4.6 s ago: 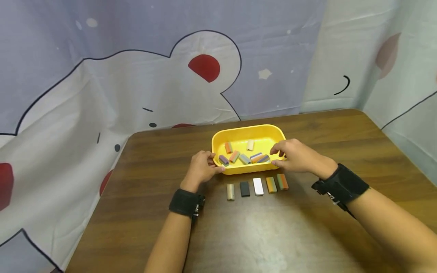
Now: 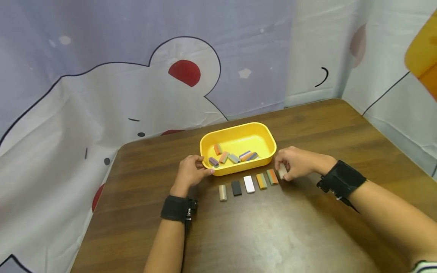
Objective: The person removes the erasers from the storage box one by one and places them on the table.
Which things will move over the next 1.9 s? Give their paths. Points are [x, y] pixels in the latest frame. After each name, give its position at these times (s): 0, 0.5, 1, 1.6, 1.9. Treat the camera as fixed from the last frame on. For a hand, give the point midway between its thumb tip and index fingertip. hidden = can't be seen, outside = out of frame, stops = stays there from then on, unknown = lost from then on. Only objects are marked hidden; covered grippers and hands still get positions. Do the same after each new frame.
right hand: [279, 173] [280, 176] [280, 176] [277, 176] [267, 165]

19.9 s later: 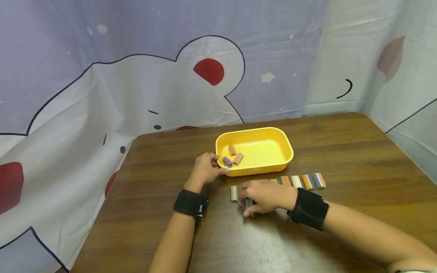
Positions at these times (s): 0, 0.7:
right hand: [241, 208] [232, 159]

